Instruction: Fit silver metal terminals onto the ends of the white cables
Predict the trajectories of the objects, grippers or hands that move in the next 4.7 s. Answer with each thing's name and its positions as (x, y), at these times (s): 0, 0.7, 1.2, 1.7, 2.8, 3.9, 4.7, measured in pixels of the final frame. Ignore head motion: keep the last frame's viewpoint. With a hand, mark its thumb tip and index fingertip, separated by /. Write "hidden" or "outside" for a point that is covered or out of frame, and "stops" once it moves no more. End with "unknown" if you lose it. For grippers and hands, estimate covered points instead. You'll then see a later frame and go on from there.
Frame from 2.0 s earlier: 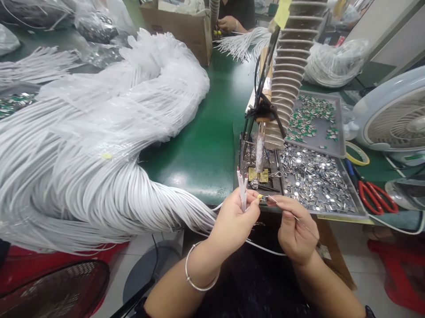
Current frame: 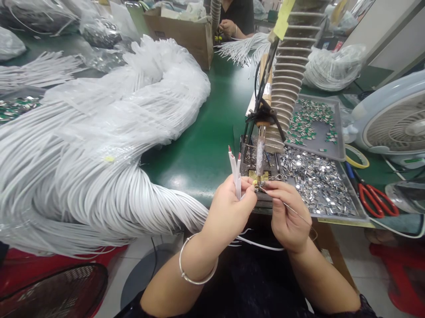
bunch of white cable ends: (237, 178) (237, 182) (237, 187) (238, 186) (238, 182) (242, 203) (236, 207)
thin solder wire: (284, 203) (285, 208) (288, 205) (285, 209) (284, 207) (291, 211) (329, 214)
silver metal terminal: (262, 185) (260, 188) (261, 192) (260, 191) (261, 188) (265, 207) (306, 261)
left hand: (253, 187)/(252, 190) (252, 192)/(252, 192) (254, 194)/(252, 202) (255, 193)/(254, 195) (255, 190)/(254, 193) (258, 207)/(255, 214) (251, 204)/(253, 212)
right hand: (274, 200)/(266, 195) (273, 204)/(265, 199) (277, 203)/(270, 200) (272, 203)/(266, 200) (270, 199)/(264, 195) (284, 212)/(277, 210) (328, 215)/(314, 206)

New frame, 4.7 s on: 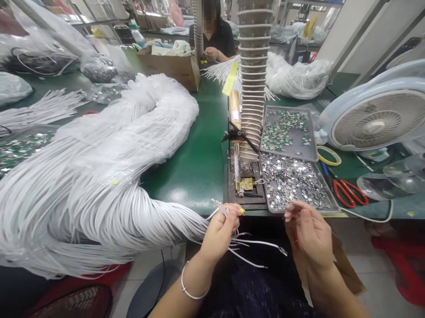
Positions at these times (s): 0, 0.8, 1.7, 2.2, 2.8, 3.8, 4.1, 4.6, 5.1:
bunch of white cable ends: (224, 212) (223, 194) (226, 203) (226, 210) (227, 213) (224, 206) (224, 202) (221, 197) (220, 196)
thin solder wire: (302, 209) (301, 200) (280, 213) (269, 210) (268, 212) (270, 218) (266, 216) (263, 210) (262, 209)
silver metal terminal: (283, 251) (284, 231) hidden hidden hidden hidden hidden hidden hidden
silver metal terminal: hidden hidden (262, 203) (246, 209) (248, 209) (246, 205) (245, 200) (243, 193) (242, 192)
left hand: (236, 208)/(240, 215) (232, 199)/(231, 198) (240, 202)/(237, 209) (245, 208)/(241, 212) (246, 210)/(241, 217) (241, 204)/(238, 212) (241, 202)/(237, 209) (238, 196)/(235, 204) (237, 195)/(234, 203)
right hand: (301, 211)/(291, 204) (283, 191)/(280, 189) (268, 207)/(261, 206) (247, 206)/(246, 212) (252, 207)/(248, 210) (261, 215)/(253, 210) (257, 211)/(248, 208) (254, 207)/(246, 203) (254, 206)/(245, 201)

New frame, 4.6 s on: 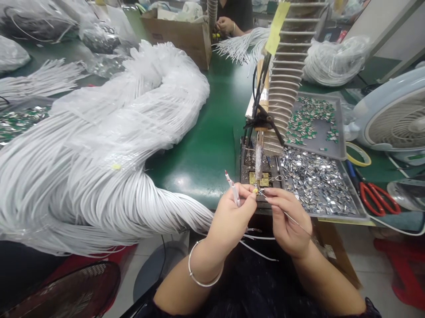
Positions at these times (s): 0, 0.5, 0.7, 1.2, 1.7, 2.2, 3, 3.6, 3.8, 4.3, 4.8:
bunch of white cable ends: (235, 193) (234, 191) (233, 191) (234, 194) (237, 189) (236, 187) (233, 185) (232, 191) (235, 196) (227, 211) (238, 199)
thin solder wire: (286, 213) (285, 212) (285, 213) (286, 214) (286, 212) (285, 209) (284, 209) (284, 213) (283, 216) (310, 217) (325, 194)
silver metal terminal: (262, 191) (261, 189) (260, 189) (260, 193) (262, 191) (261, 188) (261, 186) (258, 190) (258, 194) (288, 203) hidden
left hand: (256, 193)/(251, 202) (255, 192)/(250, 201) (254, 192)/(250, 200) (252, 194)/(249, 203) (258, 193)/(253, 200) (256, 192)/(250, 199) (254, 189)/(249, 197) (253, 193)/(248, 201) (252, 196)/(249, 205) (240, 200)/(248, 205) (245, 207)/(246, 207)
right hand: (273, 207)/(266, 202) (273, 206)/(265, 201) (271, 206)/(264, 199) (273, 208)/(266, 202) (274, 207)/(267, 204) (273, 203)/(266, 199) (272, 202)/(264, 198) (270, 206)/(262, 203) (269, 209)/(263, 204) (293, 208)/(287, 200) (300, 183)/(298, 180)

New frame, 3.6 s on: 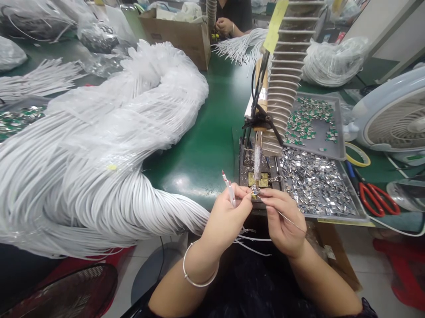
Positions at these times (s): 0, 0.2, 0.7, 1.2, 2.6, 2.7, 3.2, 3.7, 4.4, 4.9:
bunch of white cable ends: (231, 192) (233, 197) (225, 213) (237, 200) (238, 200) (239, 200) (239, 200) (242, 203) (240, 197) (239, 192)
thin solder wire: (283, 215) (283, 217) (309, 219) (324, 195) (287, 220) (287, 220) (286, 219) (289, 213) (289, 218) (286, 215)
silver metal terminal: (257, 191) (257, 195) (287, 204) hidden hidden hidden hidden hidden hidden hidden
silver metal terminal: hidden hidden hidden hidden (260, 208) (260, 208) (262, 207) (265, 207) (262, 202) (263, 197)
left hand: (252, 194)/(246, 202) (251, 197)/(248, 206) (239, 201)/(247, 206) (244, 208)/(245, 208) (257, 206)/(252, 211) (259, 206)/(254, 211) (259, 206)/(254, 213) (263, 210)/(257, 217) (260, 204)/(255, 210) (259, 201)/(254, 206)
right hand: (269, 207)/(261, 204) (269, 210)/(262, 205) (293, 209)/(286, 201) (300, 184)/(298, 181) (267, 209)/(262, 210) (267, 209)/(262, 210) (267, 212)/(263, 211) (269, 206)/(265, 208) (278, 214)/(271, 208) (275, 209)/(268, 206)

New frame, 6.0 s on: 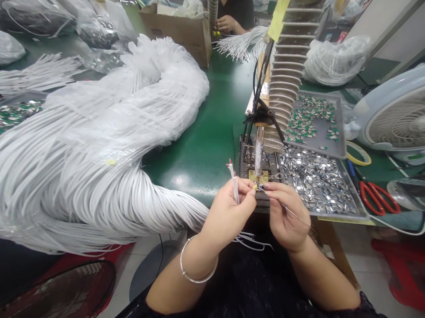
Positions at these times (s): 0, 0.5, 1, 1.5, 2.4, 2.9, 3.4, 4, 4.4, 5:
bunch of white cable ends: (235, 184) (234, 184) (235, 185) (235, 186) (236, 185) (235, 182) (233, 181) (233, 182) (234, 192) (235, 205)
thin solder wire: (284, 207) (283, 208) (286, 205) (287, 209) (285, 205) (283, 204) (283, 204) (282, 204) (283, 210) (320, 195)
left hand: (255, 192)/(251, 198) (255, 192)/(250, 198) (256, 192)/(251, 198) (257, 193)/(250, 199) (255, 193)/(251, 199) (255, 190)/(250, 196) (254, 189)/(249, 196) (254, 190)/(249, 196) (253, 194)/(247, 204) (253, 203)/(249, 208)
right hand: (270, 201)/(264, 196) (269, 201)/(263, 197) (274, 202)/(269, 196) (274, 204)/(268, 200) (272, 202)/(267, 198) (271, 200)/(265, 197) (271, 198)/(264, 194) (269, 198)/(263, 194) (271, 205)/(263, 201) (306, 187)/(294, 181)

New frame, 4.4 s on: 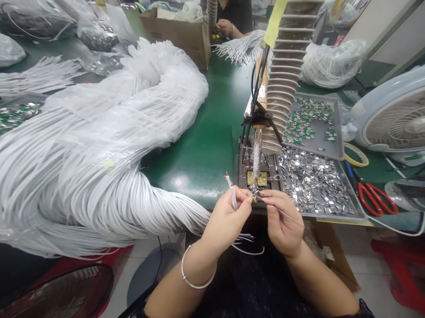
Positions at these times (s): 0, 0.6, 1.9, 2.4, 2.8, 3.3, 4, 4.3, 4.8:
bunch of white cable ends: (232, 193) (233, 207) (244, 210) (243, 210) (246, 213) (247, 209) (243, 212) (241, 211) (237, 207)
thin solder wire: (282, 212) (318, 197) (309, 204) (290, 208) (290, 208) (289, 213) (288, 209) (288, 210) (291, 207)
silver metal terminal: hidden hidden (283, 197) (263, 204) (265, 205) (264, 207) (266, 207) (265, 205) (263, 200)
left hand: (252, 196)/(246, 205) (252, 205)/(248, 210) (251, 202)/(249, 203) (260, 202)/(256, 210) (263, 209)/(258, 209) (259, 203)/(259, 212) (262, 209)/(257, 215) (260, 206)/(255, 214) (256, 201)/(251, 211)
right hand: (269, 206)/(261, 203) (305, 189)/(293, 182) (289, 196)/(283, 197) (270, 205)/(265, 206) (269, 205)/(266, 210) (267, 208)/(265, 212) (270, 205)/(265, 206) (281, 207)/(267, 195) (286, 206)/(281, 204)

